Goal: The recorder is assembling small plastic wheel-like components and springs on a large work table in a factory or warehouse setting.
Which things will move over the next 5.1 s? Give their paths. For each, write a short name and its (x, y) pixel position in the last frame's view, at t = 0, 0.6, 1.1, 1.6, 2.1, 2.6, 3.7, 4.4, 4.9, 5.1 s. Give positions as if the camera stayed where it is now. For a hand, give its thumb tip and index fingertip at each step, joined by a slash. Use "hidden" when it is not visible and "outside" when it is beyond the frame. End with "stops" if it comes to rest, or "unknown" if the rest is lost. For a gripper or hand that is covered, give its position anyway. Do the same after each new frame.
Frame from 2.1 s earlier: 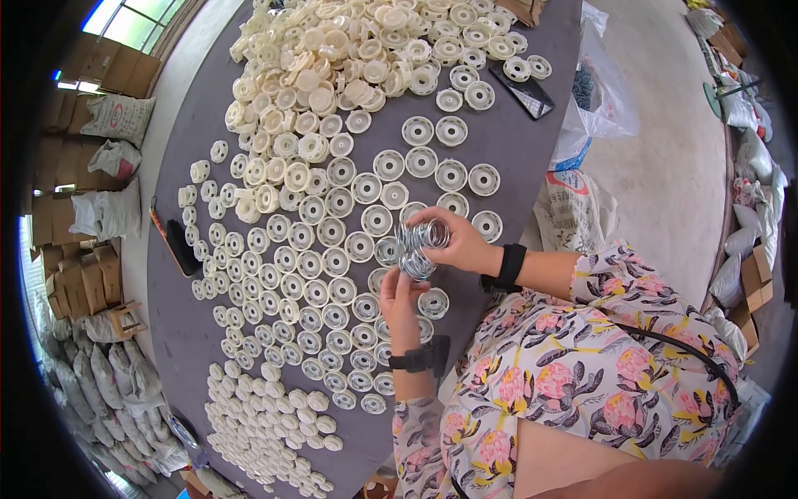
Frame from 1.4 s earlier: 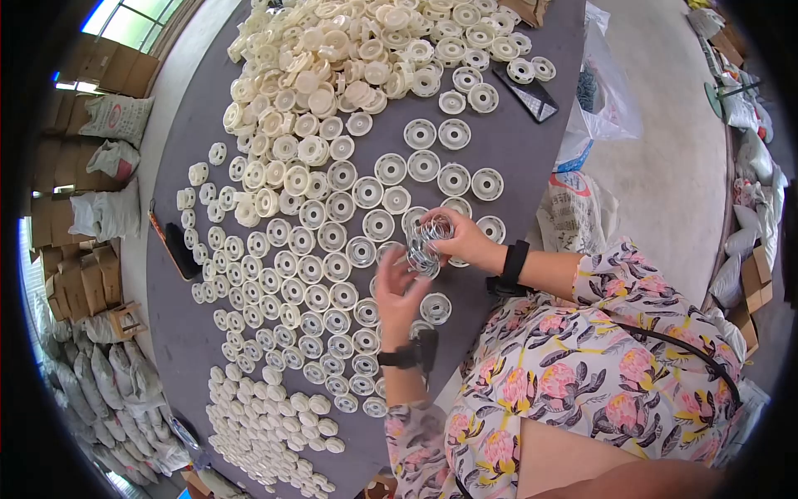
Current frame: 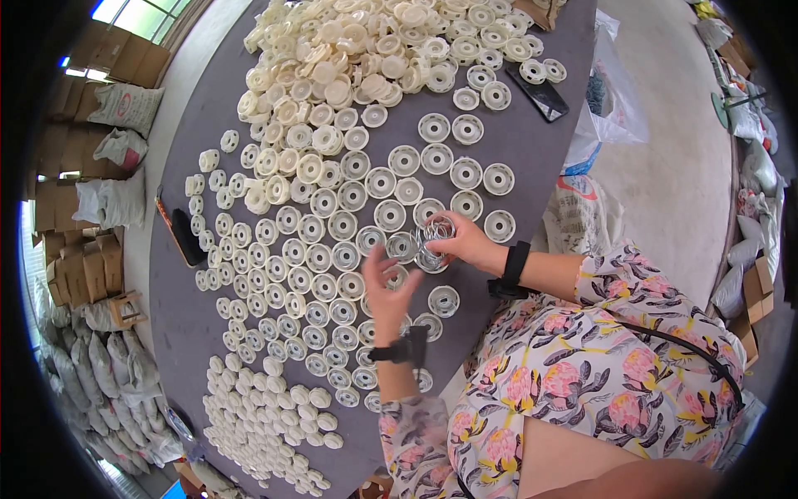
bunch of metal springs: (434, 243) (427, 259) (434, 258) (423, 263) (412, 251) (365, 328) (377, 278) (355, 280) (352, 289) (364, 276)
metal coil spring: hidden hidden hidden hidden hidden hidden hidden hidden (340, 301) (301, 293)
left hand: (407, 266)/(379, 248) (346, 286)/(337, 289) (404, 292)/(392, 286) (413, 285)/(397, 270) (352, 297)/(340, 288) (364, 349)/(341, 334) (338, 293)/(320, 282) (303, 306)/(281, 302) (347, 306)/(336, 290) (314, 293)/(295, 289)
right hand: (431, 246)/(429, 223) (426, 269)/(423, 248) (432, 264)/(430, 245) (425, 268)/(417, 252) (399, 256)/(396, 252) (356, 331)/(357, 327) (371, 295)/(368, 275) (341, 287)/(345, 279) (343, 269)/(342, 277) (352, 272)/(353, 271)

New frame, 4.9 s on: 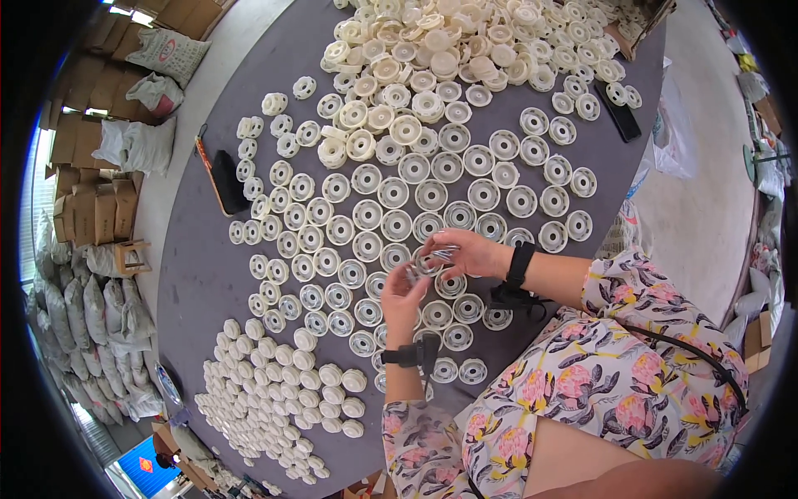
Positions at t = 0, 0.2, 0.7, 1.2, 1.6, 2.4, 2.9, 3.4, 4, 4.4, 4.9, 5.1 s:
bunch of metal springs: (435, 259) (451, 247) (433, 256) hidden hidden hidden hidden hidden hidden hidden hidden hidden
metal coil spring: (414, 272) (363, 260) hidden hidden hidden hidden hidden hidden hidden hidden hidden hidden
left hand: (424, 278)/(410, 261) (378, 261)/(356, 255) (447, 267)/(424, 246) (408, 258)/(416, 259) (438, 240)/(416, 222) (323, 266)/(305, 268) (345, 271)/(323, 259) (502, 283)/(491, 269) (562, 219)/(556, 210) (567, 234)/(560, 227) (568, 256)/(560, 250) (571, 274)/(564, 269)
right hand: (437, 235)/(429, 245) (442, 241)/(437, 242) (434, 235)/(425, 246) (456, 191)/(462, 184) (448, 219)/(448, 215) (474, 223)/(468, 228) (580, 219)/(571, 222) (657, 168)/(650, 170) (635, 134)/(641, 141) (632, 135)/(643, 142) (633, 142)/(642, 138) (637, 147)/(641, 142)

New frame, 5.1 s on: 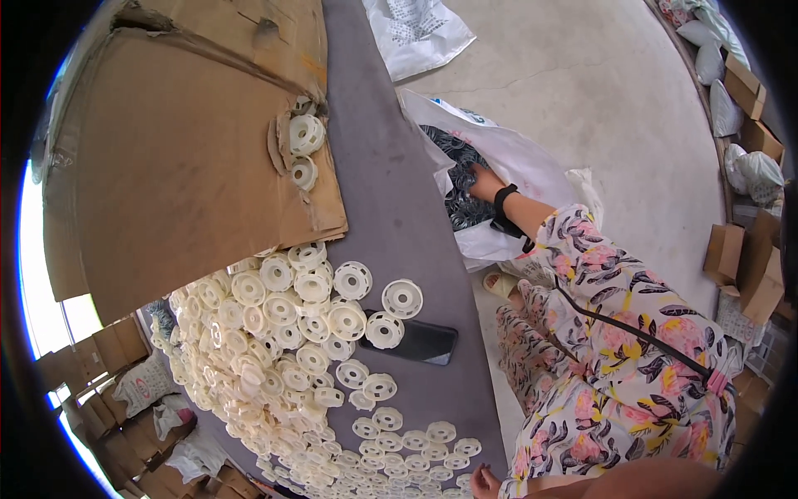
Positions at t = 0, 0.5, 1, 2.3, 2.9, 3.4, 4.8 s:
small bunch of metal springs: (464, 178) (478, 192) (504, 192) (441, 465) (402, 468) (406, 454) (406, 476)
metal coil spring: hidden hidden hidden hidden (396, 476) (363, 480) hidden
left hand: (464, 456)/(459, 454) (475, 463)/(471, 460) (475, 468)/(474, 463) (360, 466)/(353, 470) (399, 480)/(388, 473) (360, 481)/(363, 480) (408, 480)/(392, 473)
right hand: (469, 193)/(469, 168) (485, 191)/(494, 174) (511, 187)/(492, 184) (437, 469)/(430, 462) (396, 470)/(393, 467) (401, 458)/(398, 450) (403, 478)/(404, 477)

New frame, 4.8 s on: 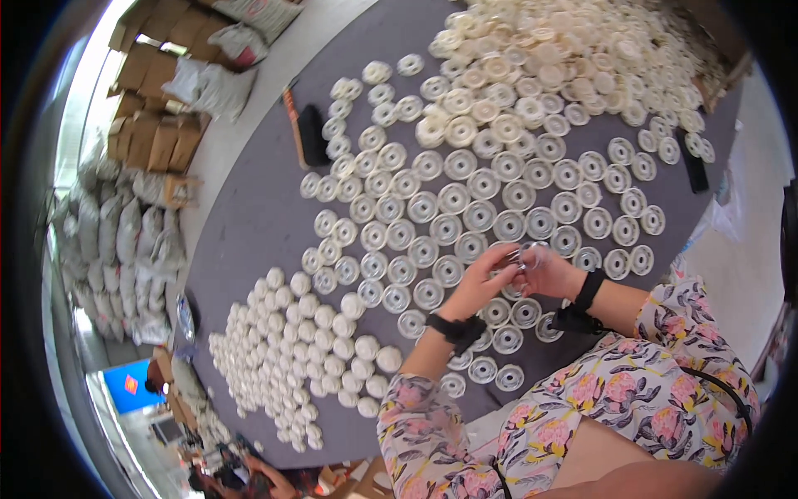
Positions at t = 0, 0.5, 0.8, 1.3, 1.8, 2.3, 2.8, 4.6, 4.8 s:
small bunch of metal springs: (524, 262) (516, 262) (544, 268) (500, 282) hidden hidden hidden hidden hidden
large bunch of metal springs: hidden hidden hidden hidden hidden hidden hidden (559, 294) (541, 299)
metal coil spring: hidden (409, 250) (362, 242) hidden hidden hidden hidden hidden hidden
left hand: (513, 271)/(510, 241) (411, 248)/(409, 240) (364, 242)/(355, 242) (493, 281)/(487, 252) (350, 230)/(328, 226) (479, 232)/(471, 214) (601, 220)/(593, 210) (539, 317)/(521, 289) (512, 326)/(482, 300)
right hand: (524, 257)/(506, 265) (520, 247)/(501, 251) (543, 260)/(526, 260) (512, 274)/(499, 281) (591, 272)/(578, 264) (703, 243)/(695, 245) (705, 183)/(705, 183) (579, 279)/(548, 280) (569, 280)/(529, 281)

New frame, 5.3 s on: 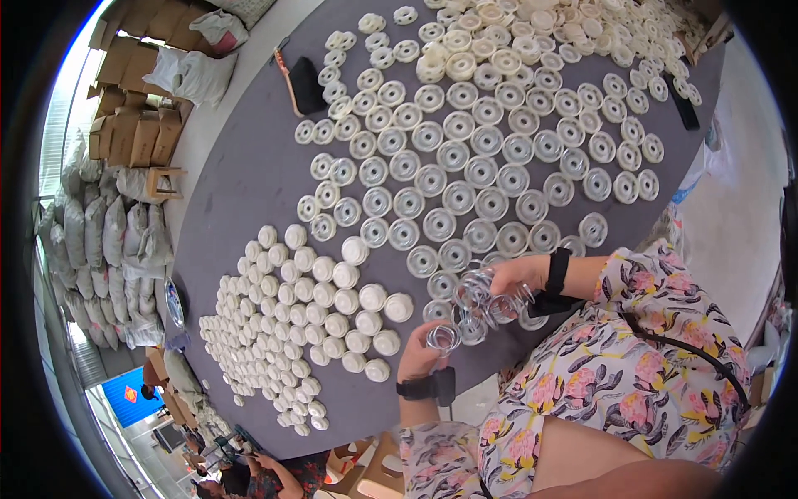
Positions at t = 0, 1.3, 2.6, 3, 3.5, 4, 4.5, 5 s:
large bunch of metal springs: (489, 299) (456, 265) (428, 268) (400, 244) (417, 254) (424, 267) (454, 243) (441, 246)
metal coil spring: hidden hidden (373, 286) (382, 285) (382, 278) (387, 308) (309, 210) (306, 207)
left hand: (445, 342)/(445, 317) (370, 310)/(360, 298) (371, 294)/(377, 279) (378, 282)/(383, 282) (379, 286)/(376, 252) (378, 289)/(384, 321) (330, 210)/(311, 208) (416, 269)/(416, 248)
right hand: (488, 293)/(463, 293) (464, 253)/(439, 249) (437, 280)/(404, 263) (403, 257)/(378, 230) (423, 250)/(403, 235) (429, 301)/(399, 272) (456, 249)/(446, 229) (451, 231)/(426, 231)

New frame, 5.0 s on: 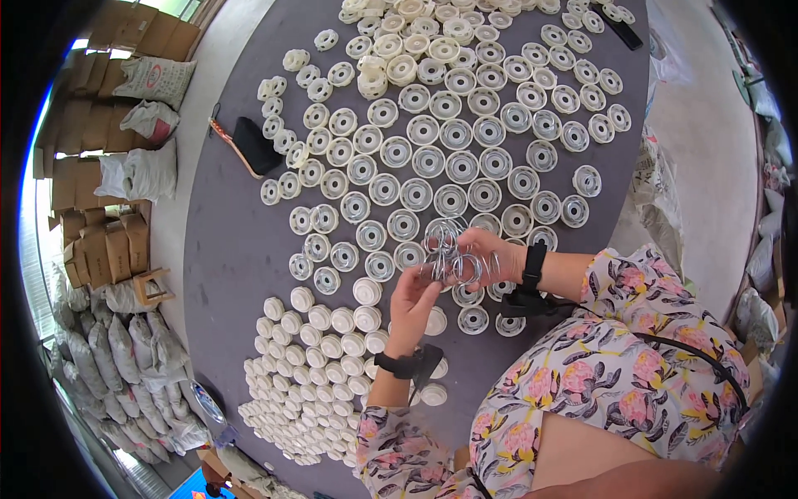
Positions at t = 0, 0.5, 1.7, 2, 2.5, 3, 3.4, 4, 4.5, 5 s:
large bunch of metal springs: (454, 256) (463, 241) (458, 253) (473, 235) (493, 228) (476, 242) (503, 180) (591, 170) (578, 186) (552, 190)
metal coil spring: hidden hidden hidden (380, 242) (328, 191) hidden hidden hidden hidden hidden
metal coil spring: hidden hidden hidden hidden hidden hidden (432, 220) (429, 163) (426, 153) hidden
left hand: (437, 288)/(430, 267) (397, 285)/(401, 292) (444, 273)/(436, 255) (381, 242)/(380, 250) (337, 201)/(319, 193) (434, 234)/(433, 219) (430, 202)/(433, 210) (430, 168)/(421, 157) (434, 148)/(432, 146) (477, 167)/(468, 135)
right hand: (459, 237)/(433, 246) (460, 230)/(448, 225) (459, 233)/(439, 240) (471, 225)/(445, 230) (486, 213)/(461, 217) (472, 233)/(455, 240) (489, 176)/(481, 166) (583, 163)/(572, 157) (573, 174)/(562, 168) (540, 176)/(530, 183)

